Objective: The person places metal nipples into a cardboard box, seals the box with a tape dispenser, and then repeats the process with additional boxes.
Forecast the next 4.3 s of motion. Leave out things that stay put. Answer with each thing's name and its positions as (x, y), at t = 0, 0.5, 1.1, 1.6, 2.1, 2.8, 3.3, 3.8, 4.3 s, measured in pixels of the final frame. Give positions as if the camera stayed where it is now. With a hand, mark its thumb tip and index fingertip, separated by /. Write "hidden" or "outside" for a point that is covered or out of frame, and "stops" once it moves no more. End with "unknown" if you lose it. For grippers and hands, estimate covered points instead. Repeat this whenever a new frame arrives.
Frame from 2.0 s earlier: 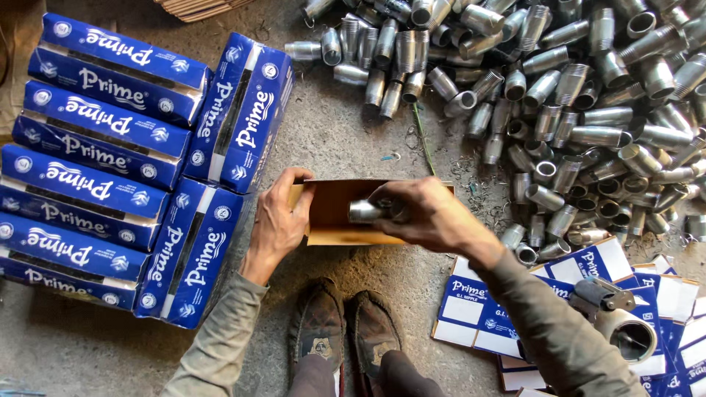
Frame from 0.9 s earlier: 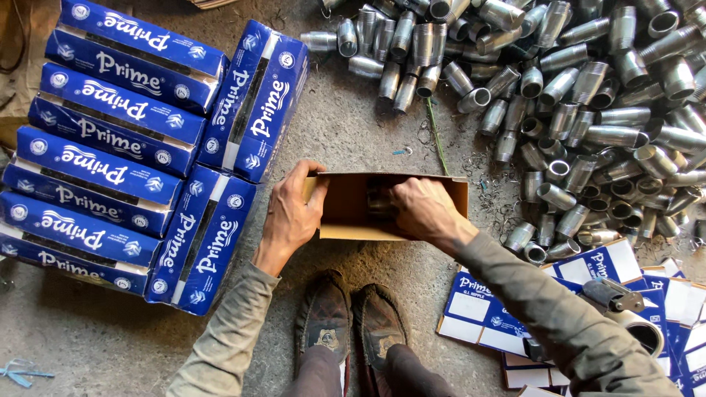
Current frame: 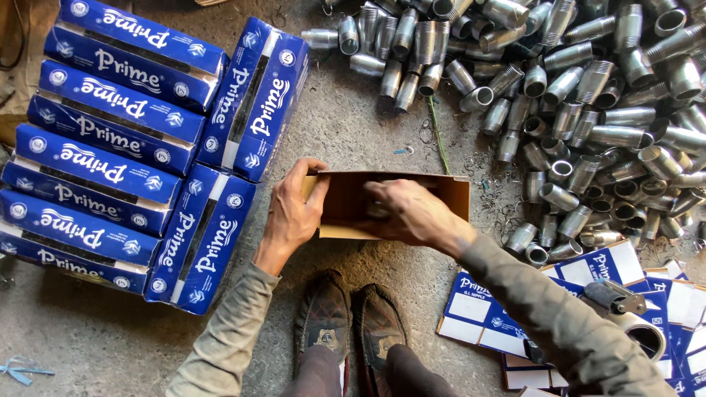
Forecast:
second bunch of metal nipples: (470, 89) (470, 89) (481, 81) (509, 105) (396, 193) (361, 195) (349, 199) (347, 196) (338, 202)
right hand: (371, 216)/(374, 206) (396, 177)/(393, 163) (485, 73)/(498, 68) (493, 105)/(513, 98) (397, 199)/(393, 170) (371, 213)/(367, 200) (373, 207)/(361, 193) (368, 204)/(362, 198) (348, 204)/(351, 206)

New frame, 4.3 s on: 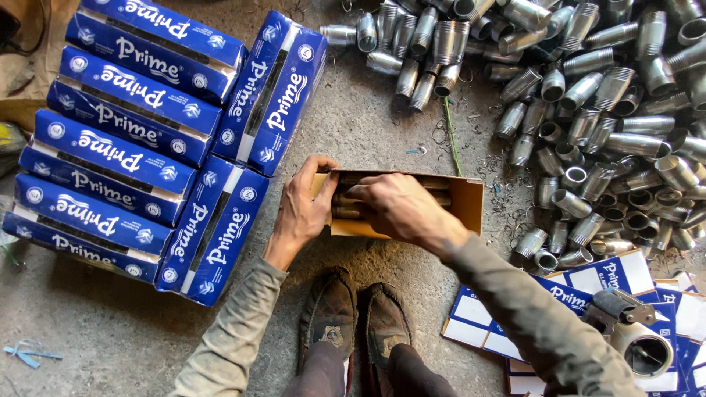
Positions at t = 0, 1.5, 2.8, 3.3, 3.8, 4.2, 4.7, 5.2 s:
third bunch of metal nipples: hidden (444, 54) (388, 78) (417, 114) (417, 135) (444, 207) (435, 200) (439, 200)
left hand: (336, 171)/(339, 169) (396, 80)/(382, 69) (407, 61)/(383, 47) (407, 80)/(413, 91) (423, 121)/(431, 119) (406, 226)/(405, 166) (402, 226)/(402, 164) (408, 212)/(397, 179)
right hand: (362, 203)/(364, 205) (434, 46)/(490, 28) (369, 111)/(384, 46) (384, 152)/(399, 58) (392, 164)/(403, 94) (445, 237)/(429, 181) (455, 214)/(438, 191) (460, 212)/(450, 201)

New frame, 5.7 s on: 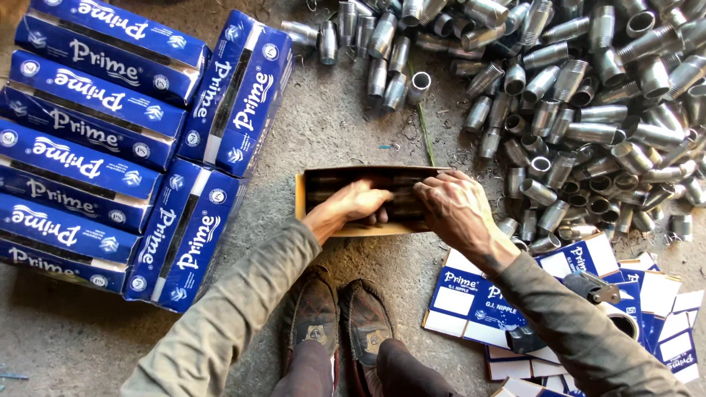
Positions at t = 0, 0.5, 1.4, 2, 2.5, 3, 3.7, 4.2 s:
fourth bunch of metal nipples: hidden hidden hidden (409, 89) (415, 79) (453, 71) (431, 61) (429, 73)
left hand: (392, 195)/(390, 208) (397, 199)/(382, 202) (397, 206)/(387, 204) (413, 214)/(388, 213) (372, 77)/(360, 78) (382, 79)/(364, 68) (386, 74)/(393, 86) (372, 94)/(376, 101)
right hand: (424, 205)/(420, 198) (429, 208)/(422, 199) (446, 180)/(454, 165) (431, 127)/(446, 109) (401, 78)/(420, 68) (448, 62)/(449, 47) (442, 49)/(423, 22) (436, 54)/(435, 42)

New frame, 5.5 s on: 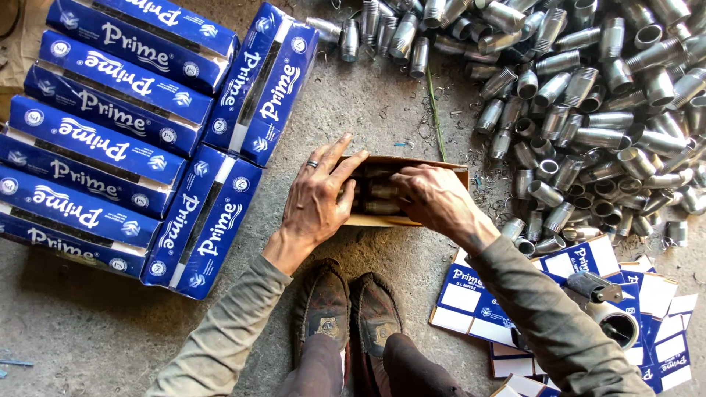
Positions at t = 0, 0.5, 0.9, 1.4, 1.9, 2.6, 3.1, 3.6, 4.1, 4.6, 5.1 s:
fifth bunch of metal nipples: hidden (520, 133) (513, 146) (544, 125) (557, 91) (499, 96) (467, 101) (421, 110) (413, 114) (405, 112) (453, 92)
left hand: (350, 182)/(366, 155) (394, 191)/(371, 184) (397, 192)/(374, 186) (410, 192)/(385, 173) (393, 174)/(382, 162) (385, 162)/(377, 154) (425, 110)/(410, 92) (404, 109)/(398, 95) (401, 108)/(401, 111) (389, 97)/(393, 102) (361, 84)/(370, 82)
right hand: (399, 204)/(392, 185) (499, 135)/(521, 132) (504, 151)/(527, 144) (540, 107)/(558, 105) (554, 80)/(576, 72) (482, 103)/(510, 82) (437, 110)/(458, 57) (404, 116)/(431, 59) (405, 132)/(422, 57) (409, 128)/(411, 61) (465, 69)/(461, 59)

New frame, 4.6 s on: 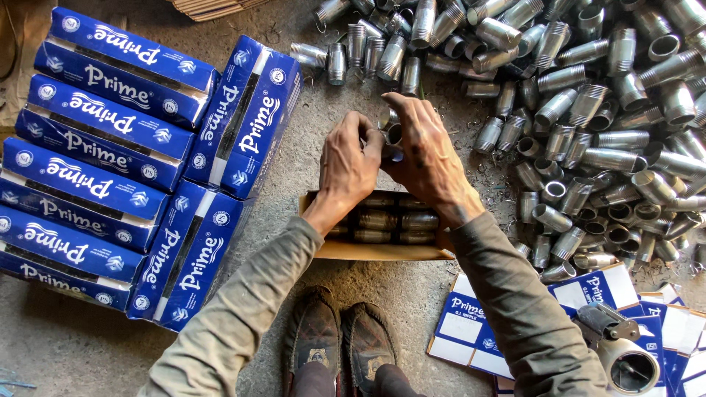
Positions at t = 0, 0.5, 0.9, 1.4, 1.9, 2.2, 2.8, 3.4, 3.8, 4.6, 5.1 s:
fifth bunch of metal nipples: (392, 138) (440, 116) (427, 124) (465, 125) (333, 220) (328, 219) (339, 218) stops
sixth bunch of metal nipples: hidden hidden hidden hidden hidden hidden hidden hidden hidden (549, 203) (533, 202)
left hand: (367, 129)/(372, 133) (339, 116)/(348, 112) (402, 134)/(403, 133) (344, 135)/(352, 113) (308, 229)/(302, 228) (304, 226)/(303, 231) (302, 223)/(303, 224) (302, 185)/(319, 163) (321, 186)/(329, 163) (354, 207)/(330, 170) (352, 207)/(329, 173)
right hand: (391, 157)/(387, 93) (444, 99)/(443, 86) (431, 103)/(427, 95) (460, 112)/(471, 96) (345, 248)/(319, 203) (343, 235)/(316, 203) (351, 233)/(343, 219) (459, 172)/(411, 168) (478, 187)/(454, 185) (520, 211)/(566, 183) (512, 223)/(539, 192)

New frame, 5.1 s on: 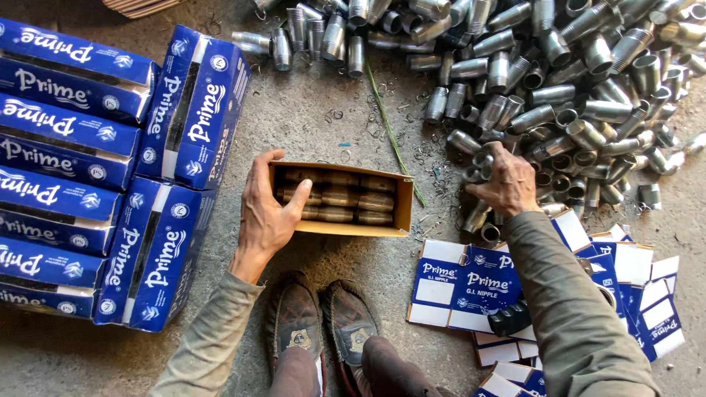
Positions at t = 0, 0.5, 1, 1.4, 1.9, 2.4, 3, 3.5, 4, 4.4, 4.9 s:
sixth bunch of metal nipples: (483, 165) (480, 158) (451, 117) (440, 126) (414, 122) (356, 209) (363, 206) stops
seventh bunch of metal nipples: hidden hidden hidden hidden hidden hidden (474, 191) (474, 191) (487, 189) (371, 183) (344, 180)
single metal nipple: hidden hidden hidden hidden (402, 138) (457, 141) stops
left hand: (306, 185)/(280, 154) (305, 177)/(283, 146) (345, 197)/(341, 184) (348, 197)/(344, 184) (358, 140)/(357, 148) (344, 189)/(344, 174) (339, 213)/(331, 166) (321, 200)/(314, 188) (329, 202)/(323, 191) (309, 176)/(310, 170) (334, 180)/(324, 176)
right hand: (468, 188)/(487, 155) (468, 163)/(481, 127) (435, 105)/(453, 87) (435, 107)/(447, 93) (399, 122)/(426, 87) (375, 237)/(363, 191) (387, 218)/(382, 199) (370, 208)/(372, 197) (475, 189)/(485, 179) (381, 188)/(371, 151) (447, 155)/(458, 134)

